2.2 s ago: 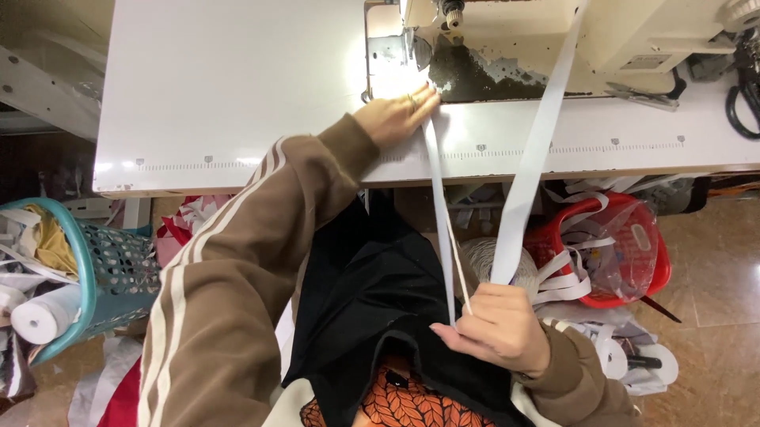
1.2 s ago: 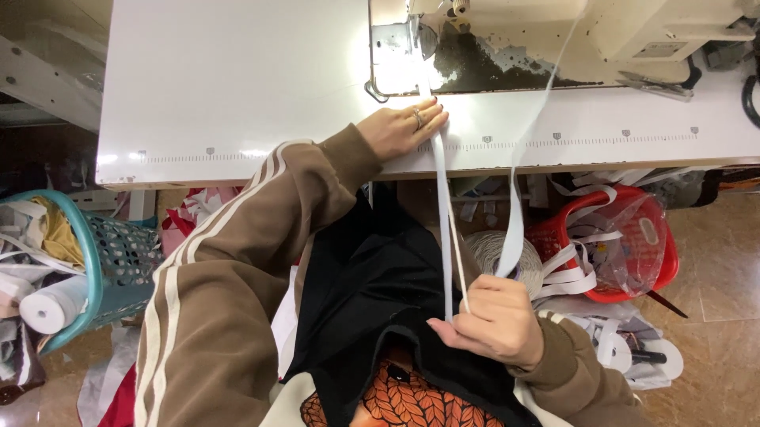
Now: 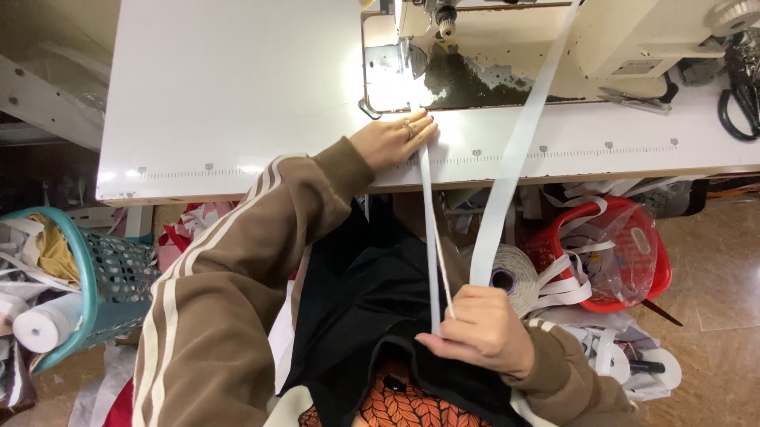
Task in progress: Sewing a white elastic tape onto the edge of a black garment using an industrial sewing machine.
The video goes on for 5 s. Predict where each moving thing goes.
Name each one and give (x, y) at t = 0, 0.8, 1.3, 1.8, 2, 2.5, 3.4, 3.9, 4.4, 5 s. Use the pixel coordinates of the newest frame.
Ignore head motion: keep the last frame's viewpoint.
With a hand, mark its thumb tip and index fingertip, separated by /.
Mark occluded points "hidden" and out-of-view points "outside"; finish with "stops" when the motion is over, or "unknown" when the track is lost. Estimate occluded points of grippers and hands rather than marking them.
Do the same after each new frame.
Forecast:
white fabric tape: (495, 216) (509, 207) (543, 148) (513, 164) (513, 151) (522, 144) (522, 211) (515, 214) (519, 217) (511, 221)
cream cotton cord: (444, 275) (451, 264) (486, 217) (439, 172) (439, 157) (453, 156) (470, 258) (477, 278) (458, 280) (458, 291)
left hand: (403, 143)/(436, 128) (419, 145)/(444, 140) (415, 113)/(425, 110) (424, 127)/(438, 117) (419, 115)/(431, 105) (442, 217)/(451, 194) (413, 135)/(424, 120) (406, 115)/(433, 104) (412, 132)/(432, 126) (423, 146)/(438, 139)
right hand: (416, 333)/(452, 337) (422, 312)/(464, 322) (483, 197)/(498, 220) (420, 224)/(454, 237) (424, 204)/(454, 224) (452, 201)/(469, 221) (454, 310)/(485, 333) (453, 328)/(496, 345) (434, 330)/(480, 345) (431, 343)/(477, 354)

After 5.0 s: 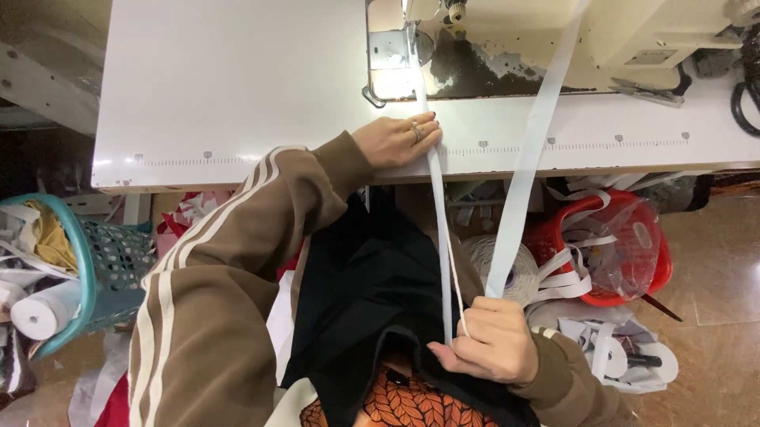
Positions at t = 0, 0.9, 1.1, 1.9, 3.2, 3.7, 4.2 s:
cream cotton cord: (457, 289) (463, 275) (459, 276) (461, 272) (450, 273) (468, 267) (473, 279)
left hand: (426, 140)/(441, 133) (413, 115)/(439, 101) (430, 147)/(446, 136) (395, 96)/(434, 86) (422, 118)/(440, 108) (416, 110)/(439, 93) (420, 120)/(445, 110)
right hand: (429, 341)/(475, 353) (436, 329)/(478, 341) (430, 331)/(474, 340) (435, 330)/(482, 341) (420, 331)/(466, 344) (439, 327)/(474, 338) (448, 339)/(490, 347)

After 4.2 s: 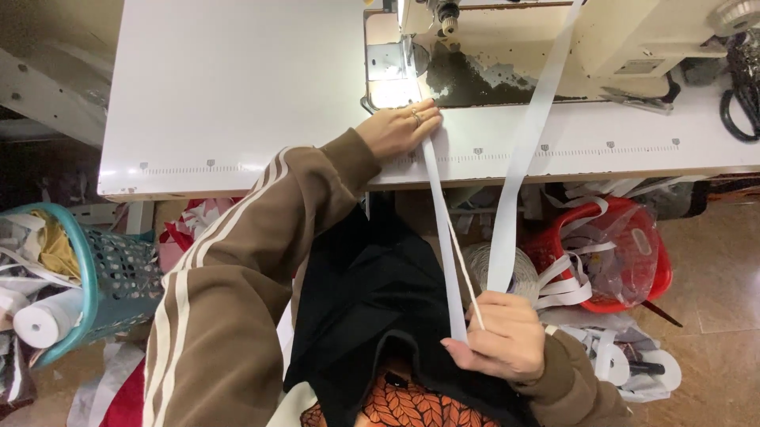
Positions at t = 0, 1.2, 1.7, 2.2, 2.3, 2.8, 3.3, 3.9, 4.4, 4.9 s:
white fabric tape: (507, 216) (506, 214) (539, 196) (499, 209) (504, 204) (499, 180) (500, 203) (519, 189) (518, 204) (522, 214)
cream cotton cord: (467, 280) (446, 273) (489, 248) (446, 274) (453, 262) (518, 264) (443, 256) (497, 280) (456, 258) (469, 276)
left hand: (416, 129)/(440, 118) (416, 150)/(439, 142) (406, 104)/(428, 100) (416, 142)/(438, 129) (424, 132)/(435, 123) (394, 87)/(422, 81) (427, 161)/(443, 149) (418, 125)/(428, 123) (407, 141)/(442, 133) (408, 124)/(434, 112)
right hand: (442, 340)/(485, 348) (415, 325)/(454, 338) (475, 302)/(489, 322) (418, 310)/(459, 322) (428, 299)/(461, 313) (505, 212)/(513, 227) (414, 292)/(453, 307) (481, 254)/(498, 277) (429, 303)/(473, 319) (439, 340)/(480, 347)

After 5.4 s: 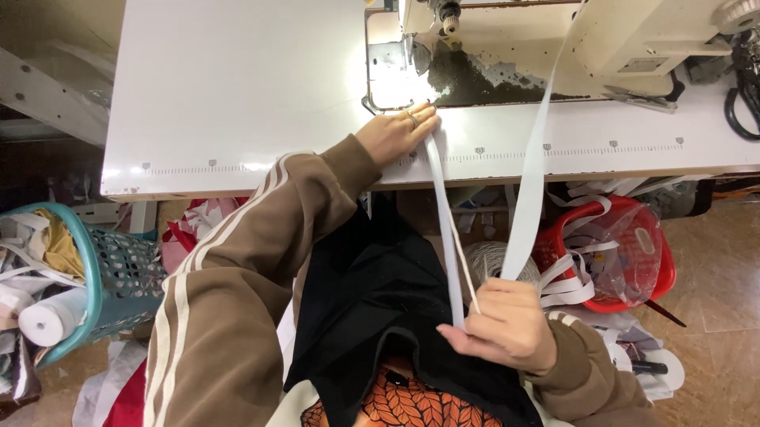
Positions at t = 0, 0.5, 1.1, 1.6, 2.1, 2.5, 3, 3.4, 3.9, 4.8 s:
white fabric tape: (527, 213) (523, 163) (491, 212) (508, 219) (505, 221) (507, 221) (505, 216) (493, 220) (501, 215) (503, 213)
cream cotton cord: (465, 268) (529, 217) (451, 266) (461, 269) (452, 282) (450, 284) (454, 270) (446, 284) (460, 275) (455, 267)
left hand: (409, 131)/(438, 117) (406, 112)/(432, 108) (419, 146)/(446, 136) (415, 140)/(444, 130) (406, 140)/(443, 127) (407, 133)/(442, 124) (404, 125)/(439, 106) (434, 172)/(446, 158) (413, 132)/(439, 120) (414, 138)/(437, 127)
right hand: (437, 324)/(486, 334) (557, 160)/(547, 196) (424, 319)/(466, 331) (434, 322)/(484, 335) (422, 334)/(470, 345) (421, 342)/(468, 352) (427, 323)/(472, 336) (416, 338)/(462, 348) (432, 326)/(478, 338) (428, 318)/(472, 329)

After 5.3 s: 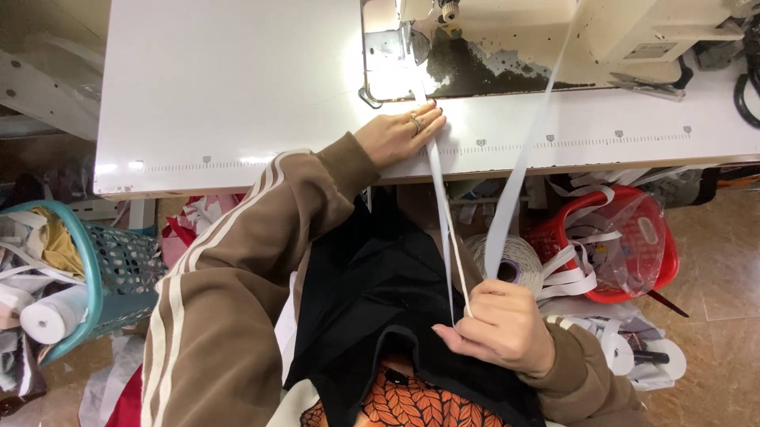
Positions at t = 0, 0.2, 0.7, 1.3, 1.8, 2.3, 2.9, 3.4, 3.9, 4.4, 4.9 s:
white fabric tape: (505, 211) (495, 212) (517, 204) (512, 202) (512, 207) (517, 209) (504, 214) (510, 209) (507, 206) (517, 202) (510, 195)
cream cotton cord: (461, 270) (461, 272) (475, 264) (480, 249) (463, 263) (458, 277) (460, 277) (475, 266) (465, 269) (470, 268) (454, 248)
left hand: (414, 130)/(444, 119) (416, 124)/(445, 114) (419, 126)/(436, 119) (384, 95)/(428, 69) (417, 123)/(433, 113) (407, 124)/(433, 112) (425, 126)/(438, 116) (398, 88)/(433, 81) (420, 119)/(432, 113) (400, 109)/(429, 86) (427, 123)/(435, 114)
right hand: (433, 324)/(483, 336) (433, 331)/(476, 340) (451, 330)/(489, 340) (464, 305)/(497, 322) (437, 320)/(483, 332) (429, 340)/(473, 347) (434, 345)/(478, 352) (456, 324)/(499, 339) (443, 325)/(486, 339) (444, 325)/(482, 334) (431, 306)/(466, 318)

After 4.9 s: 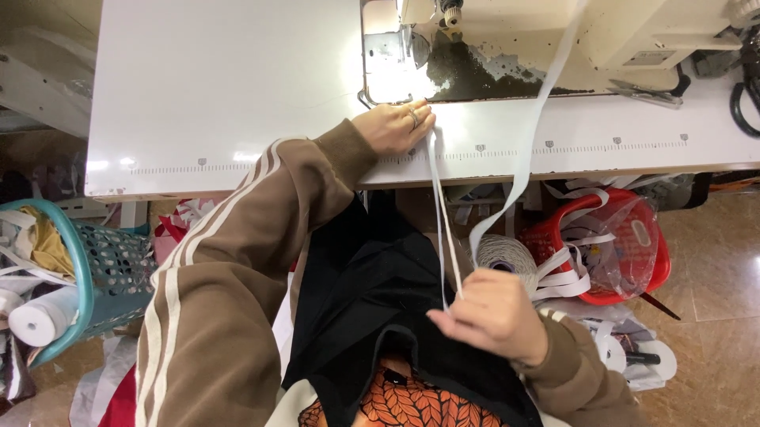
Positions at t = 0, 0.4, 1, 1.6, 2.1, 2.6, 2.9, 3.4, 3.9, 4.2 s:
white fabric tape: (509, 202) (557, 155) (521, 196) (516, 161) (474, 178) (535, 178) (546, 236) (503, 252) (521, 246) (523, 245)
cream cotton cord: (454, 255) (552, 229) (459, 253) (454, 170) (474, 231) (589, 280) (484, 271) (470, 319) (458, 303) (463, 300)
left hand: (426, 126)/(435, 117) (392, 76)/(425, 74) (418, 125)/(439, 114) (416, 99)/(429, 94) (467, 245)/(466, 232) (561, 363)/(610, 317) (424, 157)/(438, 153) (421, 152)/(439, 145) (414, 153)/(438, 142) (424, 152)/(441, 144)
right hand: (430, 313)/(465, 326) (568, 199)/(579, 195) (434, 299)/(459, 310) (440, 218)/(468, 235) (463, 192)/(472, 213) (538, 219)/(530, 212) (475, 330)/(505, 345) (439, 363)/(491, 380) (428, 351)/(478, 366) (432, 354)/(473, 362)

